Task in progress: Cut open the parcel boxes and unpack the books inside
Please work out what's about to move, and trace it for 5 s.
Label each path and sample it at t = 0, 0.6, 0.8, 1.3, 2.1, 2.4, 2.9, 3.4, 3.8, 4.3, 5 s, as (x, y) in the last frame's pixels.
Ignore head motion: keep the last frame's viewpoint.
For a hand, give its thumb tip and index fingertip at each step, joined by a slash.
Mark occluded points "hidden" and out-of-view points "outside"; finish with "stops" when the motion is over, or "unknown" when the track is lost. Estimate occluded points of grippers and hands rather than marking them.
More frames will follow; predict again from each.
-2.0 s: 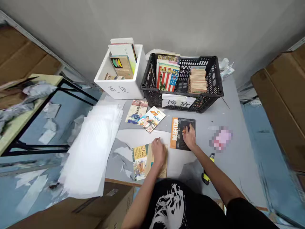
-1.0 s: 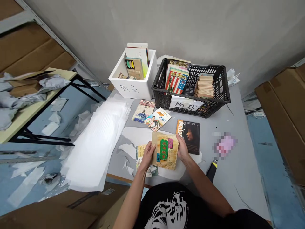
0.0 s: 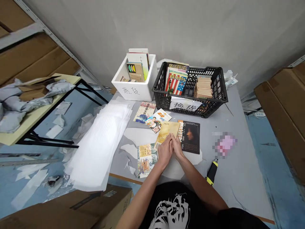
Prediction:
tan book with green title patch: (168, 134) (171, 134) (170, 130) (161, 136) (132, 139) (133, 139) (129, 138) stops
green and yellow illustrated book: (147, 160) (147, 160) (147, 160) (147, 160) (143, 159) (144, 159) (148, 152) (157, 145) (157, 144) (154, 147) (166, 140)
left hand: (172, 142)/(174, 137) (159, 131)/(161, 144) (158, 133)/(160, 142) (152, 137)/(155, 139) (126, 139)/(128, 141) (128, 139)/(126, 139) (147, 142)/(147, 136) (164, 131)/(161, 137) (159, 121)/(157, 127) (161, 119)/(162, 122) (156, 130)/(160, 136)
right hand: (170, 134)/(169, 132) (176, 128)/(175, 128) (177, 126)/(177, 126) (168, 131)/(168, 130) (148, 158)/(153, 151) (149, 159)/(157, 152) (157, 148)/(157, 149) (165, 144)/(165, 145) (168, 151)/(167, 156) (167, 155)/(163, 154) (174, 136)/(177, 135)

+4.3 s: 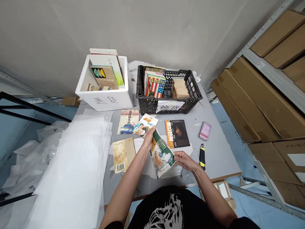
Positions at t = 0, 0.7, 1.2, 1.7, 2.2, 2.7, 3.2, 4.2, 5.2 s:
green and yellow illustrated book: (162, 155) (167, 144) (164, 142) (162, 142) (124, 156) stops
white cartoon book with blue back: (145, 125) (145, 125) (145, 125) (145, 125) (145, 125) (145, 125) (147, 127) (161, 132) (151, 134)
left hand: (156, 126)/(157, 128) (154, 138)/(158, 142) (153, 145)/(155, 147) (150, 155)/(151, 160) (119, 160)/(118, 160) (119, 160)/(114, 158) (142, 126)/(140, 123) (151, 132)/(152, 132) (140, 147)/(143, 153)
right hand: (175, 158)/(168, 159) (173, 139)/(172, 136) (170, 137)/(171, 133) (168, 135)/(169, 132) (132, 155)/(133, 148) (131, 159)/(134, 150) (149, 139)/(150, 137) (175, 115)/(169, 118) (156, 132)/(156, 130)

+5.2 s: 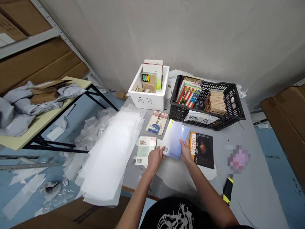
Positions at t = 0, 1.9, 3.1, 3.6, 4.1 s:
white cartoon book with blue back: (175, 139) (147, 149) stops
cream book with blue and red cover art: (157, 123) (159, 123) (200, 141) (204, 142) (205, 148)
left hand: (162, 147)/(163, 154) (157, 119)/(154, 117) (186, 134)/(185, 132) (190, 135)/(190, 137) (196, 145)/(193, 139)
right hand: (180, 139)/(180, 137) (174, 137)/(173, 135) (211, 130)/(205, 133) (216, 154)/(207, 153) (209, 159)/(209, 157)

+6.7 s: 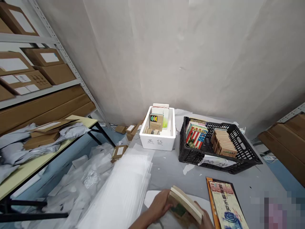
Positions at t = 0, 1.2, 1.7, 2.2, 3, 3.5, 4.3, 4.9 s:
tan book with green title patch: (182, 211) (157, 126) (157, 123) (157, 122) (160, 121) stops
cream book with blue and red cover art: (227, 206) (227, 206) (227, 206) (227, 206) (220, 200) (215, 200) (209, 207) (199, 206)
black book with orange stripe: (212, 201) (212, 201) (212, 201) (212, 201) (212, 201) (221, 194) (219, 215) (244, 179)
left hand: (172, 203)/(174, 191) (152, 119)/(152, 114) (153, 118)/(155, 115) (154, 117)/(156, 115) (215, 200)/(212, 194) (216, 195)/(210, 191) (212, 202)/(207, 196) (197, 207)/(194, 204)

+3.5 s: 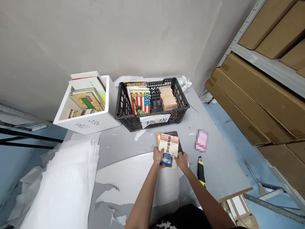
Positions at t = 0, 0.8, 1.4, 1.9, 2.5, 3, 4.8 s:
cream book with blue and red cover art: (168, 150) (159, 159) (154, 161) (151, 154) (151, 154) (151, 154) (155, 159)
black book with orange stripe: (177, 142) (172, 157) (174, 121) (152, 72) (143, 71) (134, 83) (134, 84)
left hand: (163, 148)/(159, 148) (151, 158)/(151, 154) (145, 165)/(144, 163) (138, 96)/(137, 85) (139, 98)/(137, 89) (136, 104)/(135, 98) (147, 151)/(148, 150)
right hand: (176, 157)/(178, 155) (167, 145)/(165, 144) (187, 125)/(185, 123) (163, 67)/(163, 68) (151, 62)/(151, 64) (141, 75)/(141, 76) (158, 150)/(157, 149)

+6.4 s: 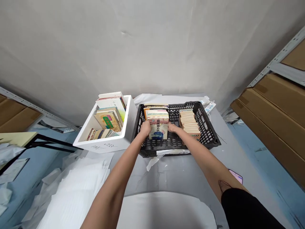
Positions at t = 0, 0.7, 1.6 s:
left hand: (148, 126)/(149, 124) (194, 227)/(194, 222) outside
right hand: (164, 127)/(166, 125) (208, 217)/(205, 221) outside

